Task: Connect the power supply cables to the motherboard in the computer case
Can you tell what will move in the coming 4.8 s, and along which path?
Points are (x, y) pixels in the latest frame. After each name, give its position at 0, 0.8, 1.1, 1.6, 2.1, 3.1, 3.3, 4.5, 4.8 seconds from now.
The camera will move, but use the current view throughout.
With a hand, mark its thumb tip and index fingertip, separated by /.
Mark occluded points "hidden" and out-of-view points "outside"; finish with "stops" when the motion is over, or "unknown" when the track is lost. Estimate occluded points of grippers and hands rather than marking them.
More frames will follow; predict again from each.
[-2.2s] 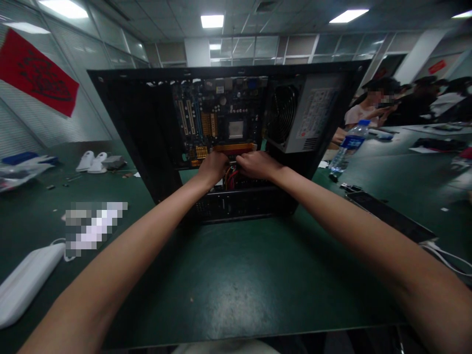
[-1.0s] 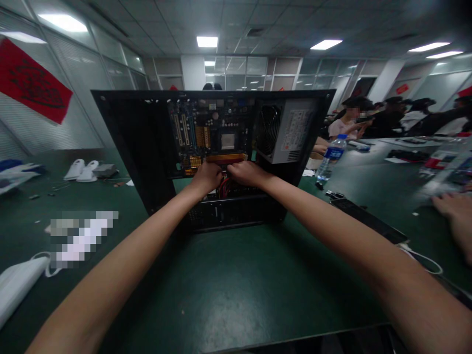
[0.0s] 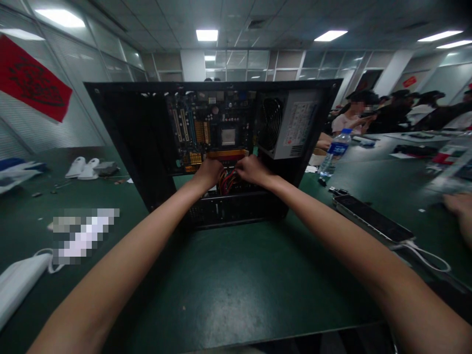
left hand: (222, 171)/(222, 174) (222, 172)/(222, 174) (225, 171)/(225, 169) (228, 175)/(233, 173) (226, 176)/(234, 175) (225, 179)/(234, 177) (224, 179)/(234, 178) (223, 173)/(220, 177) (234, 178)/(229, 187)

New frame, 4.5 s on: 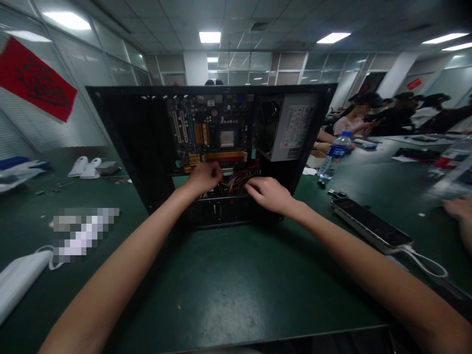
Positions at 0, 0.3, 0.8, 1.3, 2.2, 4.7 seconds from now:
multicolored power supply cable bundle: (236, 182) (230, 181) (226, 185) (232, 179) (221, 189) (228, 182)
left hand: (221, 174)/(219, 179) (233, 179)/(227, 188) (226, 168)/(223, 184) (222, 162)/(219, 183) (71, 240)/(83, 228) (100, 214)/(107, 210)
right hand: (246, 187)/(246, 191) (236, 188)/(230, 190) (227, 194)/(233, 195) unknown

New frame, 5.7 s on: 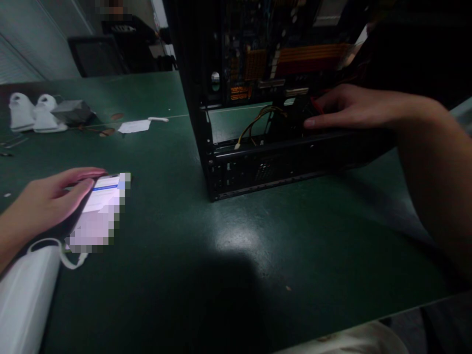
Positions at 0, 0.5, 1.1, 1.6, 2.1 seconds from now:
left hand: (92, 182)/(100, 174) (111, 197)/(105, 171) (104, 190)/(103, 172) (84, 176)/(93, 172) (85, 180)/(94, 173)

